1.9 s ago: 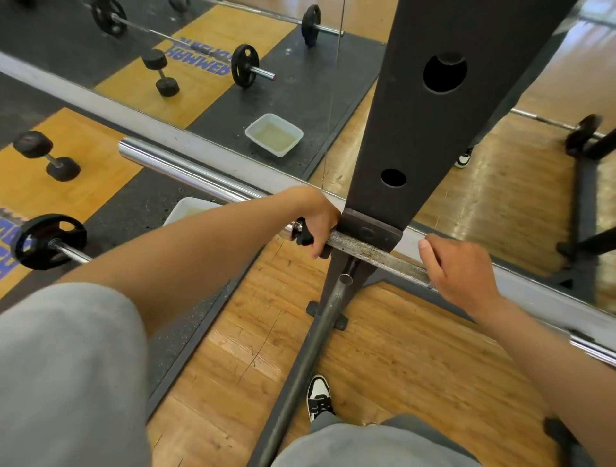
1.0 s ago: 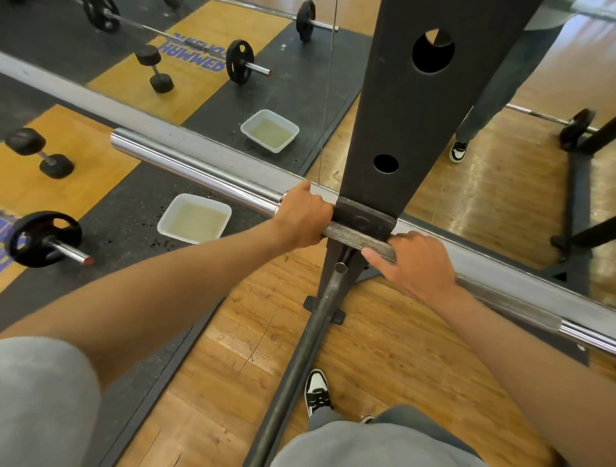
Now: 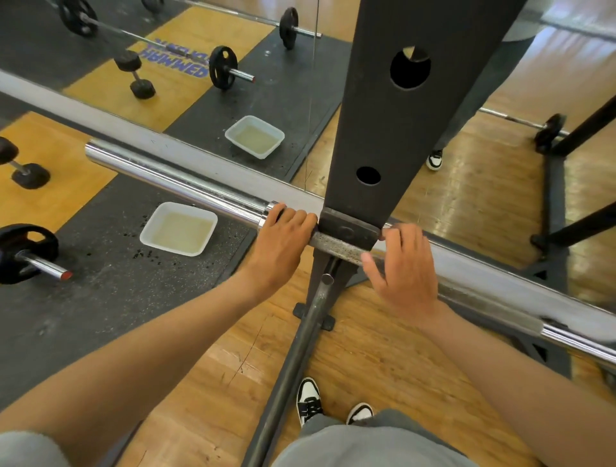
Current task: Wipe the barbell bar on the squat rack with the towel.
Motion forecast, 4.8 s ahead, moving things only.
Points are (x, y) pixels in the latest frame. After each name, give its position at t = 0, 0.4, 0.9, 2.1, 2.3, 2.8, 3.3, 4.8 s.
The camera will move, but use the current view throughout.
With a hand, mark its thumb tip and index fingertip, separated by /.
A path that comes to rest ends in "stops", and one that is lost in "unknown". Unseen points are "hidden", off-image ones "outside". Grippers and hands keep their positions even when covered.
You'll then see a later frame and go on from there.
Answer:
dark gray towel: (291, 223) (297, 209) (293, 214) (275, 210) (282, 211) (272, 212) (268, 210) (290, 217)
left hand: (294, 237)/(308, 226) (292, 213)/(298, 204) (298, 229)/(282, 198) (279, 230)/(282, 208) (294, 199)/(291, 208) (289, 206)/(290, 211) (287, 222)/(292, 201) (291, 209)/(291, 214)
right hand: (367, 248)/(385, 242) (334, 262)/(338, 254) (314, 282)/(299, 261) (306, 276)/(312, 256) (307, 276)/(312, 256) (287, 266)/(290, 208) (293, 279)/(269, 233) (317, 287)/(309, 261)

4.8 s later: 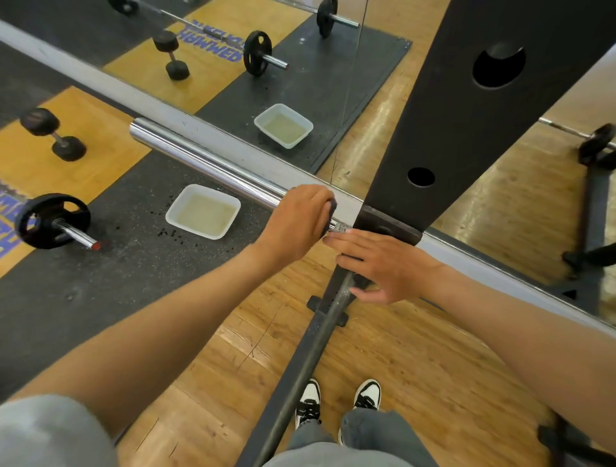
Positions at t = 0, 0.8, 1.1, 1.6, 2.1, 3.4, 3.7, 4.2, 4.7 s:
dark gray towel: (325, 212) (302, 209) (302, 226) (304, 234) (300, 239) (295, 227) (284, 225) (261, 198) (259, 186)
left hand: (327, 204)/(326, 209) (313, 223)/(280, 204) (286, 214)/(308, 221) (273, 202)/(316, 206) (255, 228)/(304, 221) (263, 206)/(302, 204) (247, 203)/(285, 211) (281, 176)/(268, 196) (276, 164)/(282, 149)
right hand: (346, 285)/(339, 259) (346, 285)/(330, 250) (346, 285)/(343, 263) (346, 284)/(343, 263) (347, 281)/(344, 260) (309, 177)/(308, 201) (310, 179)/(306, 209) (311, 182)/(311, 205) (311, 179)/(309, 202)

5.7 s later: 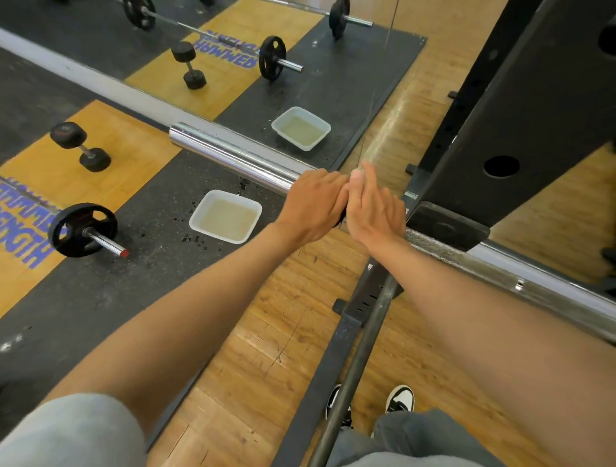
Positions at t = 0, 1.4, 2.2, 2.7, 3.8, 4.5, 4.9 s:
dark gray towel: (337, 210) (308, 187) (323, 193) (289, 180) (342, 204) (295, 185) (301, 184)
left hand: (350, 187)/(342, 205) (314, 231)/(326, 182) (322, 231)/(337, 193) (295, 219)/(303, 186) (340, 240)/(357, 198) (296, 215)/(308, 184) (326, 216)/(321, 173)
right hand: (360, 170)/(366, 163) (359, 169)/(359, 185) (373, 177)/(365, 205) (368, 175)/(391, 156) (370, 174)/(387, 154) (367, 174)/(379, 158) (363, 173)/(372, 160)

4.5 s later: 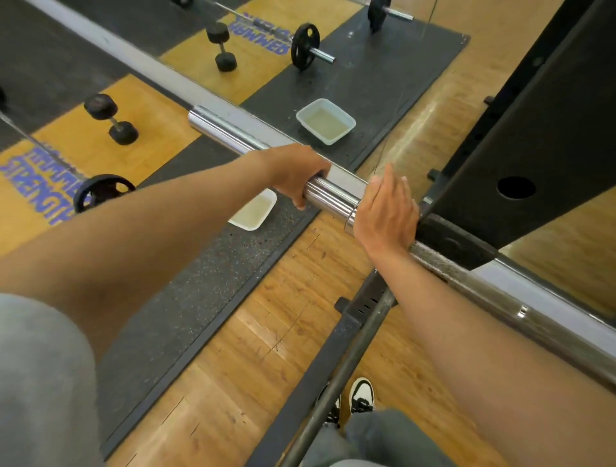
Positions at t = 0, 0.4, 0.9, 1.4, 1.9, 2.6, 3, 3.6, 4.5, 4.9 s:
dark gray towel: (304, 180) (310, 180) (309, 197) (333, 223) (337, 219) (333, 220) (331, 220) (334, 221) (299, 199) (314, 195)
left hand: (301, 210)/(317, 181) (331, 216)/(332, 171) (327, 181)/(298, 193) (300, 186)/(347, 194) (289, 198)/(341, 192) (285, 188)/(336, 196) (281, 190)/(334, 196) (291, 192)/(335, 197) (250, 175)/(300, 178) (326, 195)/(302, 195)
right hand: (377, 178)/(392, 162) (373, 176)/(385, 164) (370, 172)/(379, 165) (384, 173)/(371, 195) (381, 181)/(370, 200) (380, 184)/(375, 184) (380, 184)/(378, 183) (379, 183)/(373, 187) (350, 150)/(353, 173) (370, 148)/(356, 172)

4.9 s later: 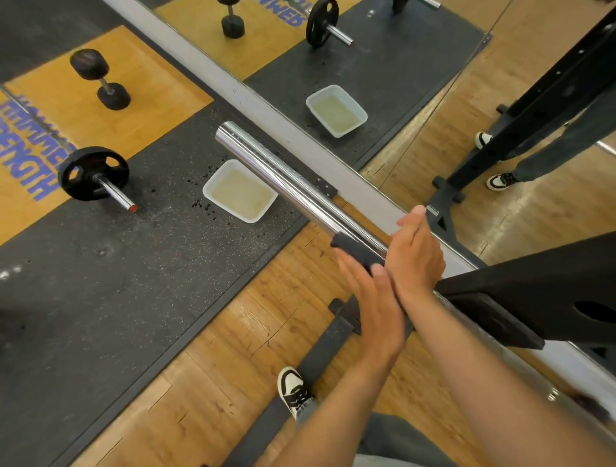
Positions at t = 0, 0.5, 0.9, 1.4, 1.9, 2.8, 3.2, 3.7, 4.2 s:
dark gray towel: (356, 252) (311, 188) (304, 182) (310, 188) (285, 178) (273, 166) (258, 148) (326, 237) (328, 234)
left hand: (373, 260)/(340, 245) (331, 184)/(341, 198) (326, 191)/(329, 195) (336, 199)/(339, 206) (301, 161)/(302, 175) (298, 150)/(292, 175) (283, 139)/(287, 166) (291, 212)/(334, 216) (281, 203)/(335, 200)
right hand: (423, 211)/(399, 225) (424, 214)/(402, 222) (380, 185)/(371, 200) (365, 185)/(359, 199) (366, 186)/(361, 210) (373, 186)/(361, 200) (376, 186)/(363, 199) (373, 190)/(364, 206) (365, 187)/(366, 203)

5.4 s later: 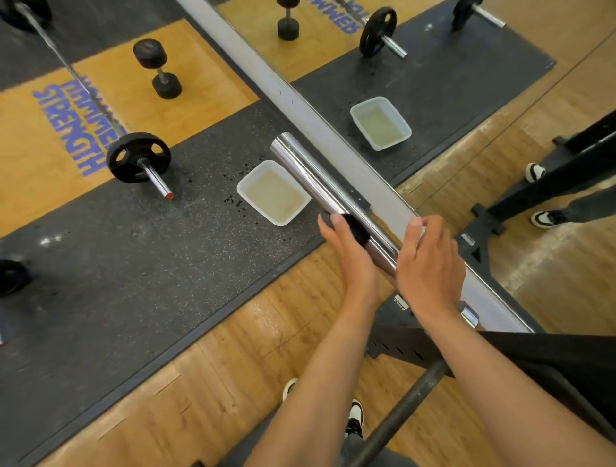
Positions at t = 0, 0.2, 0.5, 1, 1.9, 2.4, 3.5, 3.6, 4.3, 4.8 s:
dark gray towel: (348, 227) (349, 216) (295, 148) (305, 154) (359, 207) (334, 188) (301, 163) (345, 196) (291, 145) (339, 187)
left hand: (334, 214)/(320, 214) (381, 237)/(371, 206) (311, 158)/(318, 163) (318, 153)/(320, 171) (386, 239)/(374, 218) (366, 204)/(347, 178) (268, 140)/(319, 148) (311, 167)/(354, 181) (256, 113)/(296, 127) (350, 213)/(354, 203)

